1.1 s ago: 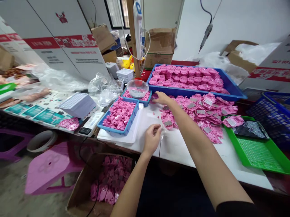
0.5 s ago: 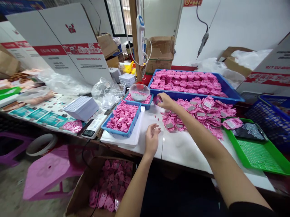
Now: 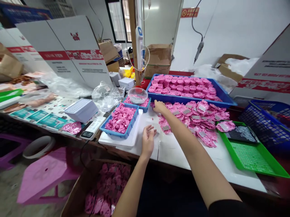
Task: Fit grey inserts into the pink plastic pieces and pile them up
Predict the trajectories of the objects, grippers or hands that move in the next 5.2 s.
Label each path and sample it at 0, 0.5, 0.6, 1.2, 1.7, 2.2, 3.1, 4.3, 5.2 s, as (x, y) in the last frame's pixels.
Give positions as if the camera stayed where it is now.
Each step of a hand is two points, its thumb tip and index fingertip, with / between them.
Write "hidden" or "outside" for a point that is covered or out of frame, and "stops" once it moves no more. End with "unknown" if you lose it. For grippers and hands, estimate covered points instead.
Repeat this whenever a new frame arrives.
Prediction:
pink plastic shell with grey insert: (153, 105) (148, 130) (152, 133) (153, 137) (157, 137) (157, 139) (155, 137) stops
left hand: (152, 128)/(152, 126) (147, 126)/(144, 123) (149, 128)/(147, 124) (154, 130)/(153, 130) (158, 132)/(157, 132) (157, 131)/(158, 133) (153, 128)/(155, 130) (153, 131)/(153, 130) (154, 131)/(153, 130)
right hand: (153, 107)/(155, 103) (150, 134)/(148, 127) (152, 124)/(149, 120) (152, 118)/(151, 119) (154, 129)/(155, 130) (158, 129)/(158, 131) (126, 121)/(128, 123) (177, 149)/(174, 146) (175, 150)/(170, 151)

